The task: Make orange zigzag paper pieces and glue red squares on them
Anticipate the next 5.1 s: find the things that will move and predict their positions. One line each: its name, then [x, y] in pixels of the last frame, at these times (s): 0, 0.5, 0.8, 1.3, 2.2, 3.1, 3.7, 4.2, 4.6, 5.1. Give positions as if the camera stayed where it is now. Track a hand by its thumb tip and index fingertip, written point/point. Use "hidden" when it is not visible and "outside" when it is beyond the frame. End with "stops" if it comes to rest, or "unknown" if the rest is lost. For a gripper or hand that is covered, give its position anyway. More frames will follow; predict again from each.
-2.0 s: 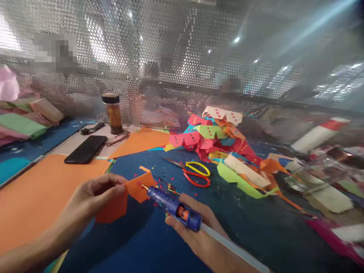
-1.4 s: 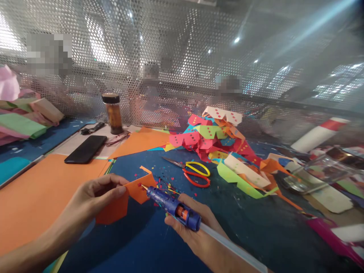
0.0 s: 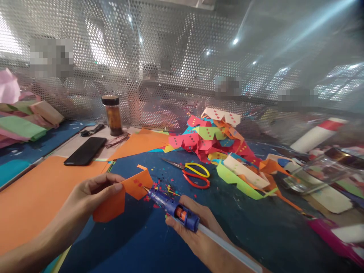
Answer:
orange zigzag paper piece: [123, 192] [123, 192] [123, 191] [122, 190] [117, 179] [118, 180] [120, 184] [123, 189] stops
blue hot glue gun: [173, 209] [173, 209] [173, 209] [178, 202] [174, 192] [174, 191] [179, 202] [176, 208] stops
left hand: [126, 182]/[125, 186] [124, 183]/[123, 185] [123, 183]/[121, 184] [123, 182]/[122, 184] [117, 174]/[116, 172] [118, 174]/[117, 172] [120, 177]/[118, 177] [122, 181]/[120, 183] stops
right hand: [169, 216]/[178, 220] [169, 216]/[180, 222] [170, 216]/[182, 223] [172, 215]/[174, 207] [171, 202]/[172, 205] [170, 201]/[173, 204] [172, 212]/[176, 210] [168, 218]/[179, 220] stops

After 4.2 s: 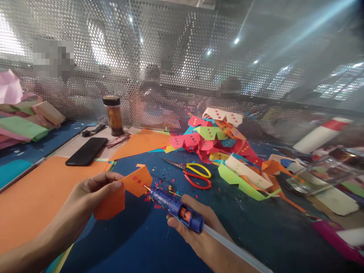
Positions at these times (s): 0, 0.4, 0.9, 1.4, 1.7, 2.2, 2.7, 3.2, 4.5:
orange zigzag paper piece: [123, 190] [124, 191] [124, 192] [124, 191] [125, 191] [149, 213] [158, 214] [157, 197] [151, 189]
blue hot glue gun: [177, 209] [175, 210] [175, 210] [176, 210] [183, 204] [202, 184] [205, 183] [207, 184] [191, 204]
left hand: [123, 181]/[121, 184] [124, 182]/[122, 185] [124, 183]/[123, 186] [123, 183]/[121, 185] [124, 182]/[123, 186] [152, 204]/[148, 206] [160, 204]/[156, 204] [165, 188]/[157, 192] [157, 178]/[152, 184]
right hand: [169, 220]/[180, 222] [169, 218]/[181, 222] [168, 219]/[180, 222] [169, 219]/[180, 222] [175, 213]/[180, 213] [183, 201]/[186, 202] [187, 198]/[191, 201] [194, 196]/[194, 198] [183, 211]/[190, 215]

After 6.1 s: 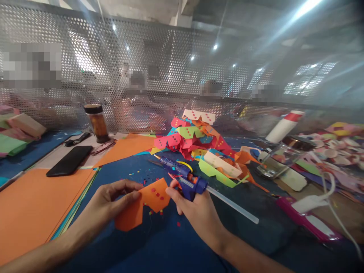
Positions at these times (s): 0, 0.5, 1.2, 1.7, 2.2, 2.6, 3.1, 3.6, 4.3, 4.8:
orange zigzag paper piece: [142, 201] [149, 189] [138, 180] stops
blue hot glue gun: [183, 174] [191, 170] [160, 202] [157, 207] stops
left hand: [143, 191]/[143, 192] [131, 189]/[134, 189] [126, 182]/[123, 188] [127, 184]/[124, 190] [126, 183]/[124, 191] stops
right hand: [168, 187]/[171, 191] [174, 180]/[175, 183] [151, 212]/[162, 214] [150, 217]/[161, 217] [151, 216]/[160, 215] [151, 216]/[162, 216] [153, 216]/[163, 215] [153, 216]/[163, 215] [153, 216]/[165, 216] [155, 215]/[165, 217]

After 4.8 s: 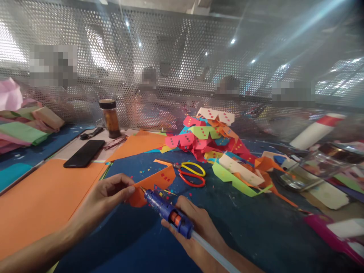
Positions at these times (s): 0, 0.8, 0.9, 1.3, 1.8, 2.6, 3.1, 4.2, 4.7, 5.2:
orange zigzag paper piece: [150, 184] [149, 177] [146, 175] [137, 170] [126, 163] [127, 164] hidden hidden hidden [133, 170]
blue hot glue gun: [168, 212] [176, 199] [178, 198] [181, 193] [176, 190] [173, 194] [171, 193] [168, 190] [169, 190] [174, 196]
left hand: [138, 186]/[135, 193] [133, 181]/[131, 188] [130, 179]/[128, 186] unknown
right hand: [166, 219]/[177, 223] [168, 212]/[170, 205] [169, 209]/[171, 211] [172, 204]/[177, 212] [170, 202]/[176, 213] [168, 203]/[173, 208] [167, 203]/[169, 206] [166, 201]/[167, 202] [167, 200]/[168, 201] [168, 205]/[172, 207]

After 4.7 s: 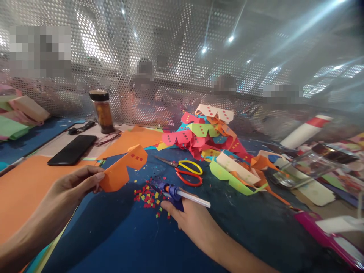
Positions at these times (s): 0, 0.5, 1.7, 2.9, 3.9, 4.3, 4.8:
orange zigzag paper piece: hidden [127, 169] [140, 184] [140, 186] [140, 187] [140, 186] [137, 182]
blue hot glue gun: [166, 190] [172, 196] [163, 217] [163, 219] [161, 221] [163, 217] [165, 216]
right hand: [164, 200]/[164, 201] [165, 206]/[169, 207] [155, 228]/[168, 224] [155, 229]/[166, 224] [156, 231]/[167, 228] [157, 227]/[170, 225] [159, 227]/[172, 227]

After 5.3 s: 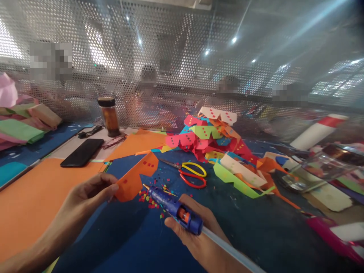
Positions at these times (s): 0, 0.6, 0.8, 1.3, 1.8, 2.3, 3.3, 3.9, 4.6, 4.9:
orange zigzag paper piece: [136, 174] [140, 178] [142, 178] [143, 183] [144, 184] [144, 184] [142, 184] [142, 185] [142, 182] [136, 175]
blue hot glue gun: [175, 209] [167, 218] [165, 218] [165, 220] [164, 220] [164, 220] [163, 220] [164, 221] [170, 213] [178, 200]
left hand: [120, 184]/[117, 190] [124, 188]/[120, 195] [126, 190]/[121, 198] [126, 190]/[124, 197] [126, 193]/[123, 198] [126, 193]/[123, 199] [126, 194]/[123, 200] [126, 194]/[122, 203] [124, 189]/[120, 198] [119, 184]/[116, 191]
right hand: [166, 218]/[179, 224] [160, 227]/[173, 226] [159, 227]/[173, 228] [156, 232]/[172, 224] [158, 228]/[171, 225] [160, 228]/[172, 227] [163, 230]/[174, 228] [165, 231]/[174, 228] [165, 223]/[171, 222] [170, 213]/[173, 208]

